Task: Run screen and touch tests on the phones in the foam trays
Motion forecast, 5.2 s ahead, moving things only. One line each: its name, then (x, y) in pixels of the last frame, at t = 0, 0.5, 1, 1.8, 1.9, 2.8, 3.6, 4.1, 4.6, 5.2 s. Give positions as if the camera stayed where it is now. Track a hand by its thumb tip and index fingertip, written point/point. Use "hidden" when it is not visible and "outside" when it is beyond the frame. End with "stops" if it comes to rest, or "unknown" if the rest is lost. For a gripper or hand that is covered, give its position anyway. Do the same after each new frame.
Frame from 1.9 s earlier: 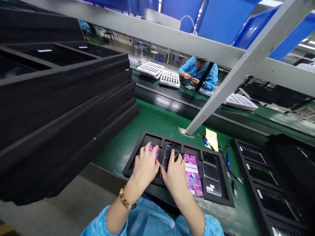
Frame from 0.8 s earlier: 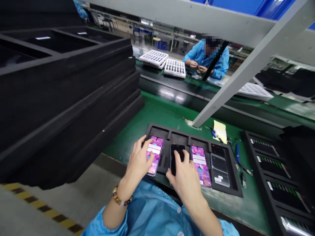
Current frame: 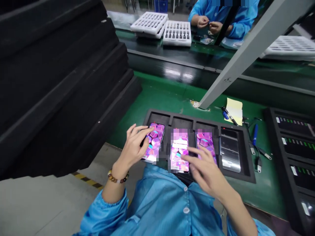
black foam tray with four slots: (193, 145) (195, 143) (200, 139) stops
left hand: (147, 138)/(155, 129) (141, 132)/(145, 126) (151, 130)/(156, 129) (157, 134)/(163, 134) (150, 130)/(155, 128) (148, 131)/(154, 133) (146, 135)/(151, 134) (146, 147)/(152, 144) (143, 141)/(150, 137) (146, 117)/(150, 113)
right hand: (193, 163)/(183, 153) (254, 153)/(251, 141) (229, 160)/(222, 148) (229, 156)/(221, 146) (228, 156)/(220, 146) (232, 159)/(220, 149) (212, 168)/(201, 158) (217, 166)/(205, 155) (236, 158)/(224, 148) (211, 138)/(202, 131)

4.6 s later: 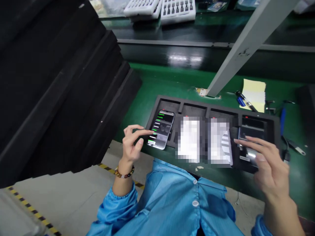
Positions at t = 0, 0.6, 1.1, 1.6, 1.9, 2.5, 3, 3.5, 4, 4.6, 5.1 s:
left hand: (143, 138)/(152, 133) (147, 112)/(151, 107) stops
right hand: (253, 154)/(237, 143) (222, 131)/(210, 123) (224, 173)/(211, 160) (248, 183)/(233, 169) (246, 174)/(234, 158) (234, 136)/(227, 124) (224, 131)/(216, 120) (230, 150)/(220, 137) (236, 173)/(222, 159) (230, 163)/(220, 147) (233, 157)/(223, 142)

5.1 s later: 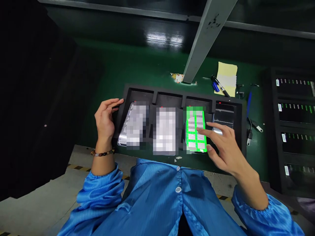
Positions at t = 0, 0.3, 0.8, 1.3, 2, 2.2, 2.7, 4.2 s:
right hand: (205, 146)/(197, 132) (208, 143)/(198, 131) (205, 136)/(195, 124) (202, 125)/(194, 116) (163, 116)/(156, 112) (164, 126)/(154, 122) (166, 167)/(151, 160) (171, 117)/(163, 113)

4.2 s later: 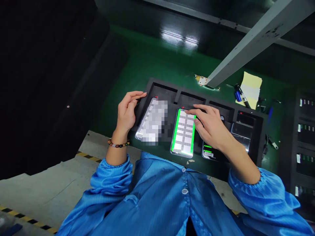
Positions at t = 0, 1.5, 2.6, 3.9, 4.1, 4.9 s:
left hand: (137, 98)/(143, 94) (136, 99)/(143, 94) (136, 99)/(143, 94) (136, 99)/(143, 94) (136, 99)/(143, 93) (136, 104)/(144, 99)
right hand: (195, 119)/(185, 114) (188, 149)/(175, 137) (195, 132)/(182, 125) (205, 140)/(192, 131) (206, 146)/(191, 137) (156, 112)/(150, 104)

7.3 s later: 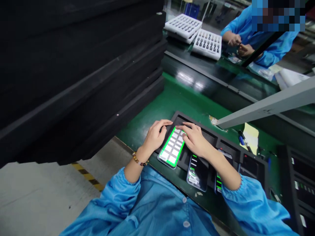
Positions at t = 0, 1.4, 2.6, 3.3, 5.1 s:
left hand: (165, 126)/(173, 123) (165, 126)/(173, 123) (165, 126)/(173, 124) (165, 127)/(173, 124) (175, 119)/(169, 124)
right hand: (185, 135)/(176, 129) (180, 170)/(169, 158) (187, 158)/(178, 148) (187, 153)/(179, 143) (289, 203)/(280, 191)

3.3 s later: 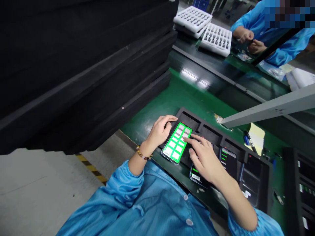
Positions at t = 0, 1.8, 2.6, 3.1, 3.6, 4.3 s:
black foam tray with four slots: (216, 161) (218, 163) (220, 155) (218, 155) (222, 154) (220, 154)
left hand: (169, 122)/(178, 120) (180, 115)/(173, 120) (180, 103)/(177, 110) (178, 114)/(174, 117) (172, 136)/(168, 119) (171, 149)/(171, 123)
right hand: (191, 150)/(183, 140) (292, 205)/(283, 193) (287, 203)/(283, 188) (289, 200)/(283, 188) (267, 196)/(279, 191) (200, 173)/(211, 161)

